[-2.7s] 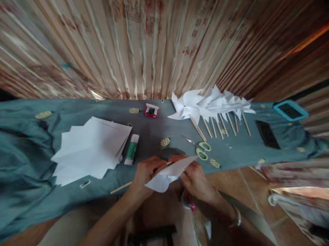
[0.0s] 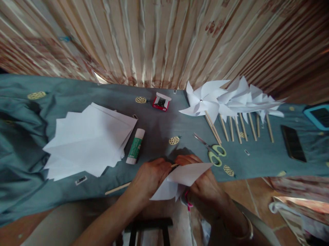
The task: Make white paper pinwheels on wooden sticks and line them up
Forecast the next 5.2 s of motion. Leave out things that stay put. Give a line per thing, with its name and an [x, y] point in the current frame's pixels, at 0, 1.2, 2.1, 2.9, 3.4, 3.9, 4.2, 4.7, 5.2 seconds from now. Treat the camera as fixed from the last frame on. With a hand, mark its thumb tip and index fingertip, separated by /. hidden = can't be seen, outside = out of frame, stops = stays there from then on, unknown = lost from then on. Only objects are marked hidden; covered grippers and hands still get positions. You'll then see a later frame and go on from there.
white paper pinwheel: [178, 180] [181, 184] [181, 186] [176, 177] [181, 163] [180, 148] [178, 133] [161, 120] [169, 115]
wooden stick: [129, 184] [128, 192] [128, 195] [126, 190] [144, 187] [163, 183] [166, 179] [158, 166] [166, 159]
small metal pin: hidden hidden hidden hidden hidden [181, 142] [179, 131] [162, 118] [170, 112]
left hand: [171, 166]/[169, 176] [169, 180]/[173, 183] [167, 181]/[172, 185] [171, 167]/[174, 172] [180, 159]/[177, 162] [181, 148]/[176, 155] [186, 144]/[168, 150] [175, 134]/[157, 138] [177, 140]/[175, 136]
right hand: [185, 170]/[172, 165] [181, 177]/[176, 178] [178, 181]/[176, 181] [186, 165]/[175, 152] [190, 155]/[194, 132] [192, 148]/[204, 123] [209, 145]/[221, 120] [150, 181]/[149, 179] [156, 171]/[157, 174]

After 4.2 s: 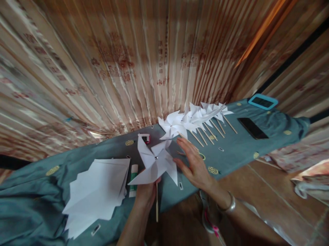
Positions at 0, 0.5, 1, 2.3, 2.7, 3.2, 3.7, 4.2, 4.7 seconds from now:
white paper pinwheel: [156, 159] [144, 155] [148, 149] [154, 140] [153, 140] [156, 140] [157, 140] stops
wooden stick: [157, 193] [151, 187] [155, 180] [159, 168] [159, 167] [161, 168] [163, 174] [164, 171] [164, 176]
small metal pin: [156, 157] [144, 153] [148, 147] [154, 137] [153, 138] [156, 138] [158, 139] stops
left hand: [160, 165]/[155, 173] [151, 161]/[144, 168] [155, 164]/[155, 162] [161, 166]/[160, 164] [161, 166]/[160, 163] [163, 167]/[162, 164] [163, 167]/[163, 164] [164, 168]/[163, 165] [164, 169]/[165, 168]
right hand: [177, 159]/[176, 142] [150, 202]/[151, 203] [152, 192]/[155, 196] [176, 161]/[172, 146] [172, 168]/[166, 156] [173, 169]/[165, 161] [187, 151]/[182, 141] [178, 155]/[172, 146] [175, 173]/[163, 169]

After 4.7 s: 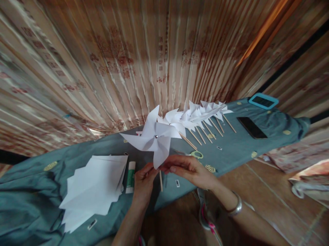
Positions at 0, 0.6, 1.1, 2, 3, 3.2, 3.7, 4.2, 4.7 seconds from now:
white paper pinwheel: [156, 137] [157, 138] [157, 139] [161, 139] [159, 145] [159, 147] [162, 152] stops
wooden stick: [160, 174] [160, 165] [160, 166] [162, 167] [165, 176] [166, 181] [168, 203] [132, 169] [131, 153]
small metal pin: [156, 136] [157, 136] [158, 137] [162, 137] [159, 152] [156, 153] [149, 157] [140, 162] [144, 165]
left hand: [160, 166]/[162, 165] [162, 166]/[161, 162] [162, 166]/[161, 163] [165, 167]/[163, 164] [167, 169]/[164, 164] [169, 172]/[166, 168] [174, 197]/[170, 190] [137, 172]/[133, 167] [132, 152]/[130, 146]
right hand: [170, 170]/[159, 166] [178, 154]/[172, 146] [177, 164]/[175, 172] [176, 152]/[175, 148] [171, 158]/[172, 150] [171, 160]/[172, 152] [175, 159]/[175, 154] [165, 164]/[159, 163] [139, 166]/[139, 166]

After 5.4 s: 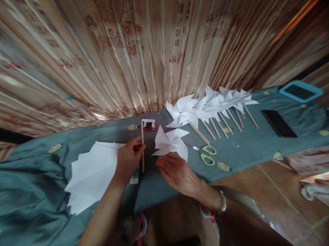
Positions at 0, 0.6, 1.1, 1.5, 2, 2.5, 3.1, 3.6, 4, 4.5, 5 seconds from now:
white paper pinwheel: [170, 143] [170, 143] [174, 145] [179, 155] stops
wooden stick: [143, 146] [151, 134] [152, 141] [153, 146] stops
small metal pin: [157, 164] [185, 147] [192, 147] [193, 146] [190, 148] [191, 149] [189, 149] [186, 149] [184, 151] [183, 152] [179, 155]
left hand: [144, 145]/[143, 138] [155, 148]/[160, 141] [167, 154]/[171, 155] [179, 163]/[181, 159] [177, 160]/[179, 159] [174, 161]/[178, 161] [176, 159]/[179, 159] [175, 157]/[176, 159] [174, 158]/[177, 159] stops
right hand: [158, 167]/[154, 168] [189, 147]/[186, 146] [195, 146]/[193, 145] [197, 145]/[194, 145] [193, 148]/[190, 147] [193, 147]/[190, 146] [191, 148]/[188, 147] [187, 152]/[185, 147] [185, 153]/[181, 152] [186, 153]/[181, 153] [182, 156]/[178, 159]

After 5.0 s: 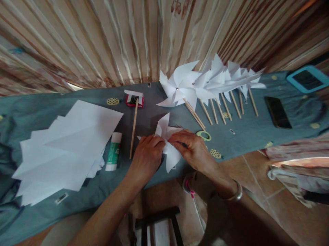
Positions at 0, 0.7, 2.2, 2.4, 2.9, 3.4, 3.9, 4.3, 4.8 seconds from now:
white paper pinwheel: [167, 140] [167, 141] [166, 141] [167, 141] [168, 141] [174, 140] [177, 143] [172, 133] [153, 127]
small metal pin: [168, 141] [168, 141] [167, 141] [168, 141] [170, 140] [187, 132] [188, 131] [202, 122] hidden
left hand: [162, 146]/[165, 147] [163, 146]/[165, 148] [163, 146]/[165, 148] [163, 144]/[164, 145] [161, 142]/[155, 123] [166, 139]/[157, 120] [173, 141]/[165, 117] [171, 133]/[162, 119] [155, 128]/[147, 118]
right hand: [172, 142]/[166, 145] [171, 142]/[169, 138] [171, 141]/[169, 139] [172, 141]/[169, 140] [172, 143]/[169, 139] [187, 134]/[188, 128] [189, 133]/[190, 128] [206, 125]/[205, 120] [177, 139]/[171, 139]

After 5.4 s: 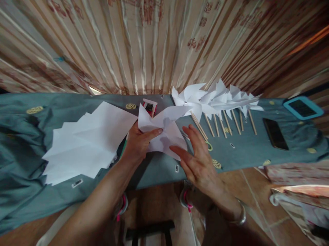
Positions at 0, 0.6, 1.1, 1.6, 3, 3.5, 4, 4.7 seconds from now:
white paper pinwheel: [162, 131] [170, 132] [172, 132] [172, 133] [158, 124] [158, 129] stops
small metal pin: hidden hidden hidden hidden [179, 149] [177, 152] [174, 154] [169, 154]
left hand: [164, 129]/[158, 122] [170, 134]/[160, 118] [173, 135]/[164, 122] [173, 136]/[165, 121] [160, 126]/[149, 114] [161, 129]/[152, 116] [162, 129]/[154, 120] [164, 128]/[155, 121]
right hand: [182, 158]/[169, 150] [179, 147]/[173, 145] [177, 140]/[175, 139] [180, 139]/[175, 138] [185, 150]/[180, 148] [180, 151]/[174, 150] [176, 156]/[174, 157] [170, 157]/[170, 152]

